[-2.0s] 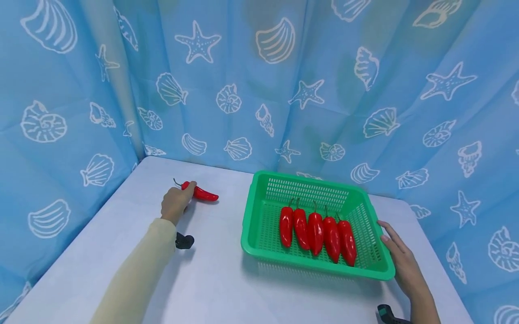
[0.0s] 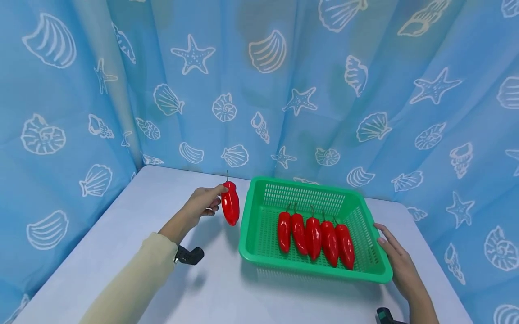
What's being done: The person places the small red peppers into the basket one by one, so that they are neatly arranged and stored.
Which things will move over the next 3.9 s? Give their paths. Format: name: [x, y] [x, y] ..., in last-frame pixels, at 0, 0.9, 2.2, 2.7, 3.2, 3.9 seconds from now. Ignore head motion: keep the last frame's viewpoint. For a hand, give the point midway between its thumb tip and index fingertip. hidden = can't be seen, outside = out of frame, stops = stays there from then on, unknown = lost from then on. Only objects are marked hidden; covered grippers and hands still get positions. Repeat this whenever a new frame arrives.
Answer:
small red pepper: [230, 203] [253, 209] [272, 226] [272, 230] [270, 235] [267, 237]
left hand: [231, 194] [253, 198] [274, 211] [277, 213] [276, 218] [282, 218]

